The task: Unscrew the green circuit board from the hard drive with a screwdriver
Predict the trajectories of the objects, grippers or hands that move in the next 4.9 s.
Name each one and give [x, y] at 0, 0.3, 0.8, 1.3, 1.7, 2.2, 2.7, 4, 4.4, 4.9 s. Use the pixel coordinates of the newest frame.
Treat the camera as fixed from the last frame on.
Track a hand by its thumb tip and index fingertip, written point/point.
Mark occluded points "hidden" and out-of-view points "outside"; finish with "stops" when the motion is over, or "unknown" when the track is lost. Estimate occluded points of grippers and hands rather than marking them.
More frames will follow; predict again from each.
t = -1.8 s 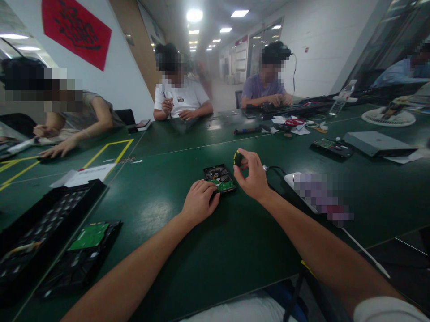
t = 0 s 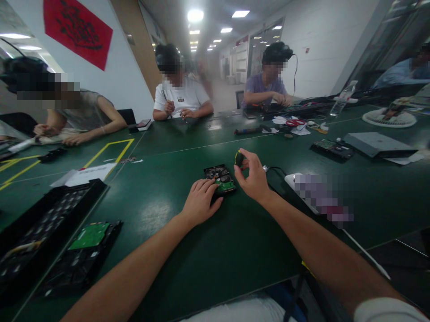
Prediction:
left hand: [221, 197]/[220, 185] [221, 196]/[220, 186] [221, 197]/[221, 186] [220, 194]/[219, 188] [218, 191]/[215, 188] [213, 190]/[214, 188] [210, 188]/[213, 184] [209, 186]/[213, 181] stops

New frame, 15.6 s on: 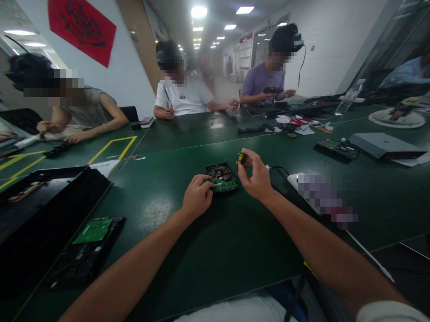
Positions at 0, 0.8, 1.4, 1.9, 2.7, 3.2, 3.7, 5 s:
left hand: [208, 189]/[215, 187] [208, 189]/[215, 186] [209, 188]/[215, 186] [209, 188]/[215, 186] [208, 186]/[214, 184] [207, 182]/[209, 174] [205, 185]/[211, 174] [208, 189]/[211, 185]

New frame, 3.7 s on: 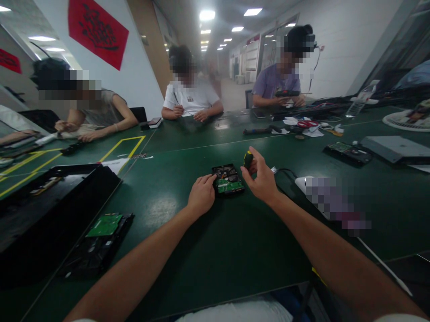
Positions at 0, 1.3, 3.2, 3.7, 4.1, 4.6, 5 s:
left hand: [211, 186]/[216, 175] [213, 189]/[217, 186] unknown

